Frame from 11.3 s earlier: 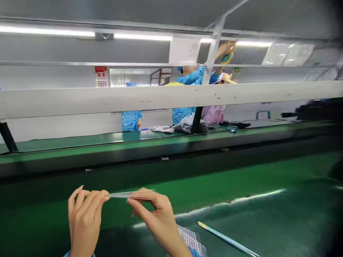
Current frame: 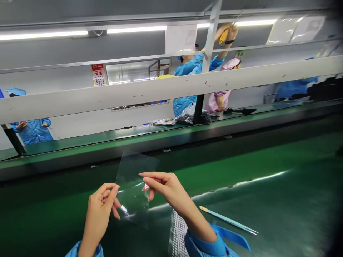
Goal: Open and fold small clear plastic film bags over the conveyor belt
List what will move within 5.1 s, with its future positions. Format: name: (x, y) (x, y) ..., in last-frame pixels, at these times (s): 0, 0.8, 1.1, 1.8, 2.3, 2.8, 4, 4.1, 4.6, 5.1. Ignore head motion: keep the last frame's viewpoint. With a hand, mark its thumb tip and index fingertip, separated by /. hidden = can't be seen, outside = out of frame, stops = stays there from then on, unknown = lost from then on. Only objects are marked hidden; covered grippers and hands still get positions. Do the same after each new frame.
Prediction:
small clear plastic film bag: (134, 188) (124, 191) (121, 185) (125, 202) (129, 211) (130, 208) (119, 203) (118, 204) (119, 210) (121, 218)
left hand: (118, 185)/(118, 190) (114, 183)/(112, 189) (113, 183)/(111, 187) (110, 181)/(117, 195) (130, 202)/(128, 198) (123, 193)/(125, 193) (117, 184)/(115, 179) (117, 185)/(116, 178) (111, 182)/(117, 184) (115, 187)/(121, 196)
right hand: (143, 178)/(137, 176) (133, 190)/(131, 189) (132, 183)/(131, 185) (135, 191)/(131, 196) (131, 190)/(127, 194) (130, 194)/(127, 192) (137, 198)/(113, 186) (138, 199)/(113, 186) (140, 205)/(110, 192) (127, 193)/(124, 201)

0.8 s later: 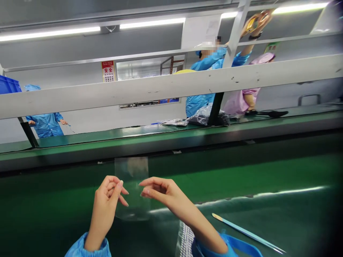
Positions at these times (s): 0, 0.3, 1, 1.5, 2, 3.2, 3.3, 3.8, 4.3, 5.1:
small clear plastic film bag: (132, 188) (129, 182) (133, 200) (137, 210) (138, 206) (127, 200) (127, 201) (128, 207) (130, 215) (131, 209)
left hand: (122, 180)/(119, 186) (122, 180)/(119, 183) (119, 177)/(125, 193) (137, 201)/(135, 197) (131, 191)/(132, 191) (127, 182)/(124, 176) (126, 182)/(124, 175) (120, 179)/(125, 181) (123, 184)/(130, 194) (130, 190)/(131, 201)
right hand: (142, 189)/(140, 188) (142, 182)/(140, 184) (143, 190)/(138, 194) (140, 189)/(135, 193) (138, 192)/(135, 190) (146, 197)/(122, 183) (147, 199)/(122, 183) (148, 205)/(118, 189) (137, 191)/(133, 199) (132, 198)/(136, 214)

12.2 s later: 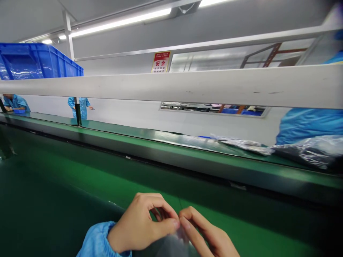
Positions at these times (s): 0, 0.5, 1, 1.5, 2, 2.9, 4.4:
small clear plastic film bag: (174, 243) (189, 246) (205, 250) (218, 249) (204, 248) (183, 230) (174, 231)
left hand: (177, 223)/(179, 228) (184, 228)/(184, 233) (187, 235)/(187, 239) (187, 240)/(188, 245) (185, 221)/(183, 215) (168, 194)/(165, 196) (170, 200)/(168, 212)

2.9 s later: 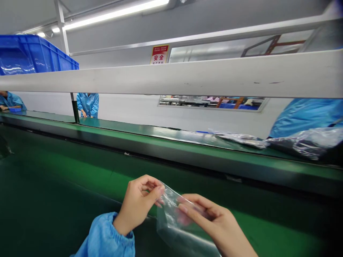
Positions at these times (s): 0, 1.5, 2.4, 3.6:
small clear plastic film bag: (180, 223) (171, 224) (171, 218) (173, 220)
left hand: (165, 189)/(162, 190) (167, 194)/(166, 206) (172, 199)/(167, 198) (169, 196)/(169, 201)
right hand: (179, 203)/(178, 203) (178, 214)/(167, 195) (185, 208)/(168, 185) (175, 206)/(173, 207)

